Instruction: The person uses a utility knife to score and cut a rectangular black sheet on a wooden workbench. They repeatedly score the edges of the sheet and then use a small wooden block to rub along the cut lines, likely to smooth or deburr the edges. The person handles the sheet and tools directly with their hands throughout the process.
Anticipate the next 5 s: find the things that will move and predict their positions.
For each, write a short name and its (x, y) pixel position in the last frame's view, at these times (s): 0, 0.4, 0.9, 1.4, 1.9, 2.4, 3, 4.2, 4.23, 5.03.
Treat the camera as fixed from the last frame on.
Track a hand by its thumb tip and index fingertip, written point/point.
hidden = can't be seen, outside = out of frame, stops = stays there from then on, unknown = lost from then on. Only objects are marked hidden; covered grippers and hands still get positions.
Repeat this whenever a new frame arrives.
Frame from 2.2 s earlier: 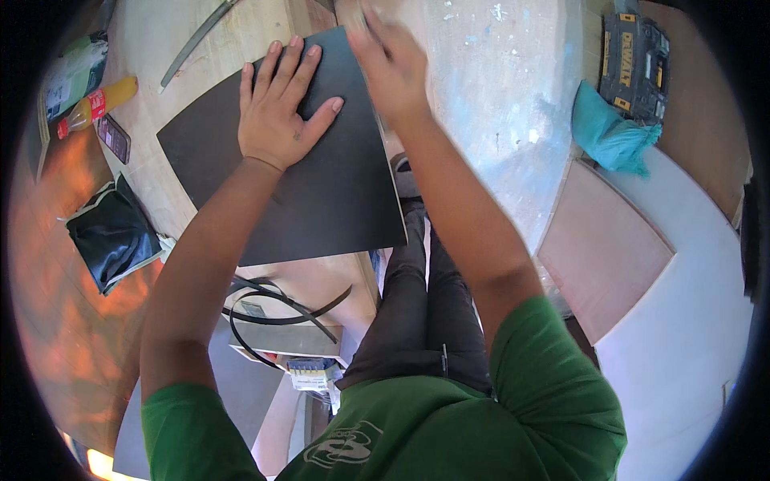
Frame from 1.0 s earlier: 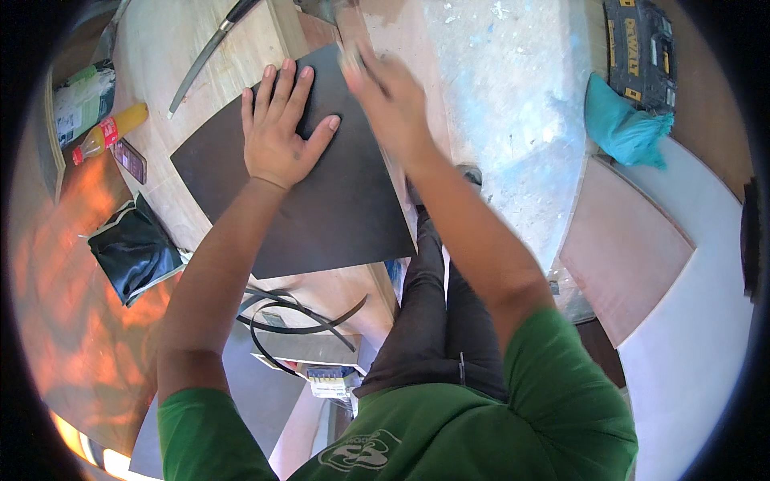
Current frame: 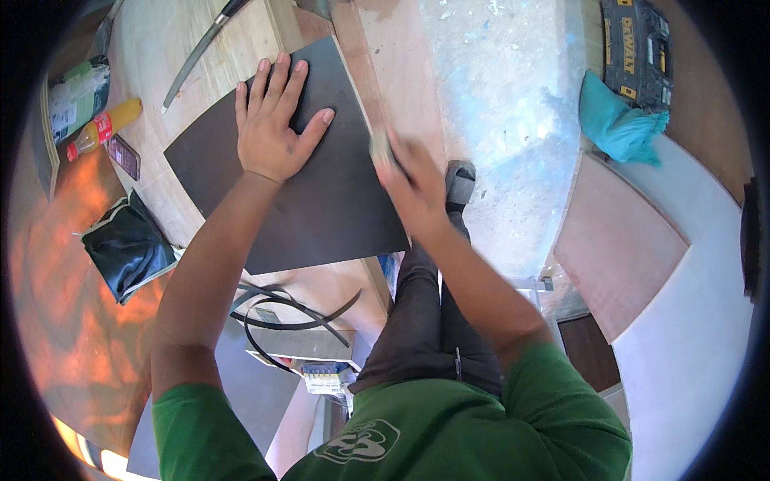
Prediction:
black laminated square panel: (304, 166) (305, 165) (294, 167) (287, 167) (287, 167) (287, 167) (287, 167) (277, 220) (276, 220) (327, 218)
wooden sanding block: (391, 174) (361, 68) (474, 260) (505, 273) (506, 269) (511, 273) (496, 215) (380, 185) (380, 194) (486, 297)
right hand: (376, 158)/(384, 125) (347, 70)/(359, 47) (469, 240)/(472, 220) (512, 244)/(509, 229) (514, 238)/(507, 225) (523, 234)/(509, 232) (498, 173)/(469, 168) (300, 203)/(341, 142) (305, 212)/(343, 150) (467, 304)/(477, 234)

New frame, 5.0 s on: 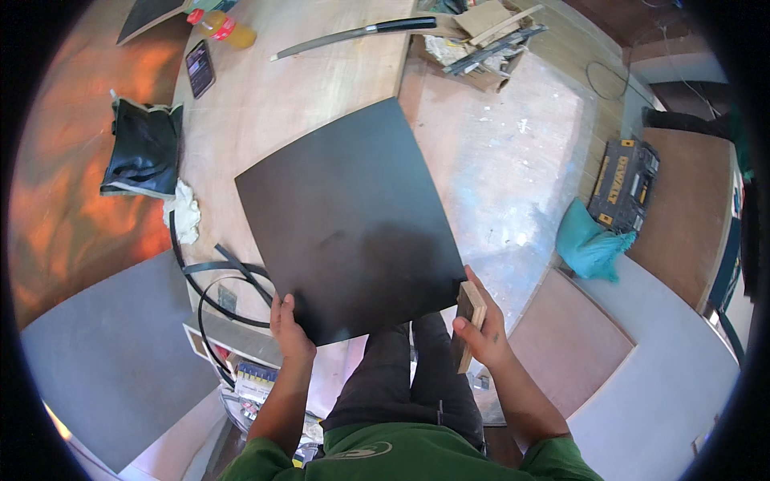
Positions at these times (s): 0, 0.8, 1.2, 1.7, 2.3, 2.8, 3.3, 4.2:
black laminated square panel: (349, 222) (362, 178) (327, 163) (329, 165) (334, 163) (329, 164) (323, 167) (318, 164)
wooden sanding block: (467, 325) (438, 315) (388, 300) (400, 308) (401, 315) (399, 308) (401, 300) (377, 23)
left hand: (288, 296)/(286, 284) (272, 212)/(270, 205) (244, 185)/(240, 186) (288, 201)/(255, 176) (334, 150)/(324, 118) (371, 95)/(361, 64) (341, 109)/(334, 79) (362, 123)/(345, 86)
right hand: (453, 323)/(469, 274) (432, 301)/(447, 267) (369, 289)/(397, 251) (384, 309)/(391, 272) (379, 319)/(394, 270) (396, 288)/(390, 270) (392, 270)/(390, 262) (385, 41)/(383, 5)

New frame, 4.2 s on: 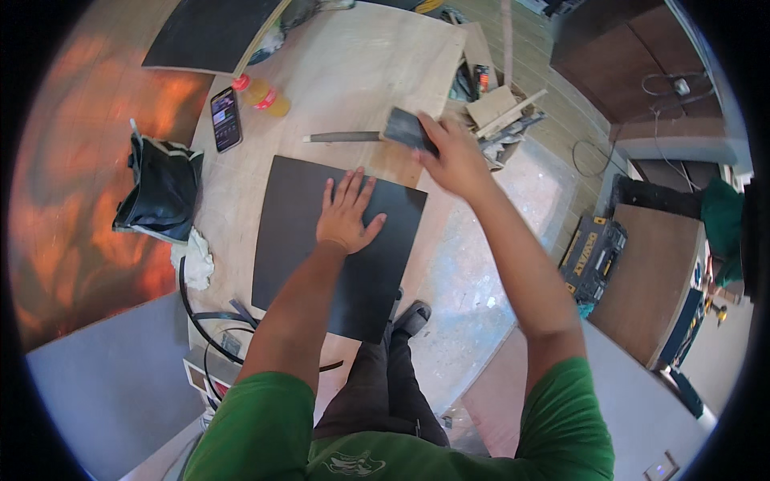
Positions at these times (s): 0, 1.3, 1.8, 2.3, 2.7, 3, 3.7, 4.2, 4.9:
wooden sanding block: (415, 135) (385, 96) stops
long metal file with black handle: (361, 136) (437, 162) (410, 282) (438, 310) (423, 344) (411, 340) (426, 234) (431, 229) (424, 239)
left hand: (381, 216)/(371, 177) (380, 216)/(371, 177) (364, 202)/(359, 169) (376, 199)/(372, 163) (379, 201)/(371, 164) (377, 217)/(375, 181) unknown
right hand: (418, 153)/(423, 114) (458, 202)/(463, 203) (404, 323)/(406, 326) (432, 343)/(430, 340) (421, 362)/(414, 365) (406, 364)/(400, 371) (419, 245)/(411, 256) (424, 240)/(415, 254) (415, 246)/(410, 263)

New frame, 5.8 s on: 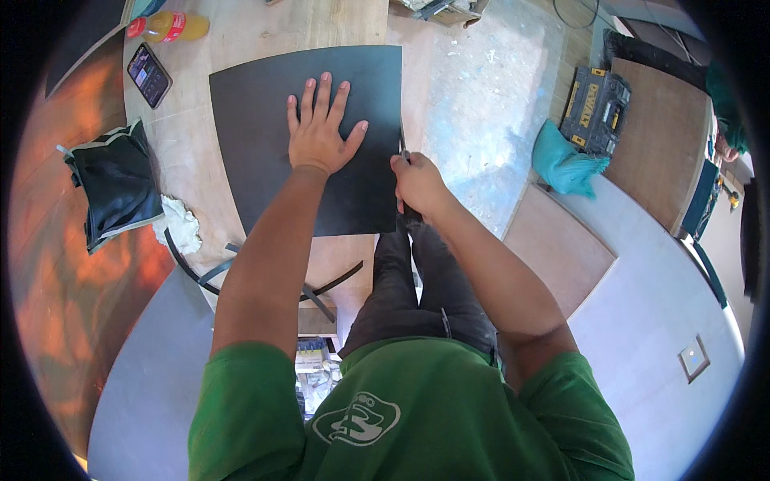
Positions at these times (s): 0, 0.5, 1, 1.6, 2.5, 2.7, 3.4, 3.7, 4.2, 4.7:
long metal file with black handle: (404, 150) (408, 193) (398, 210) (399, 238) (396, 239) (396, 240) (396, 238) (430, 225) (474, 169) outside
right hand: (391, 159)/(395, 176) (400, 206)/(401, 224) (386, 222)/(391, 230) (392, 250)/(396, 263) (389, 255)/(394, 265) (387, 254)/(394, 263) (390, 254)/(395, 263) (427, 239)/(428, 251) (461, 191)/(464, 205) outside

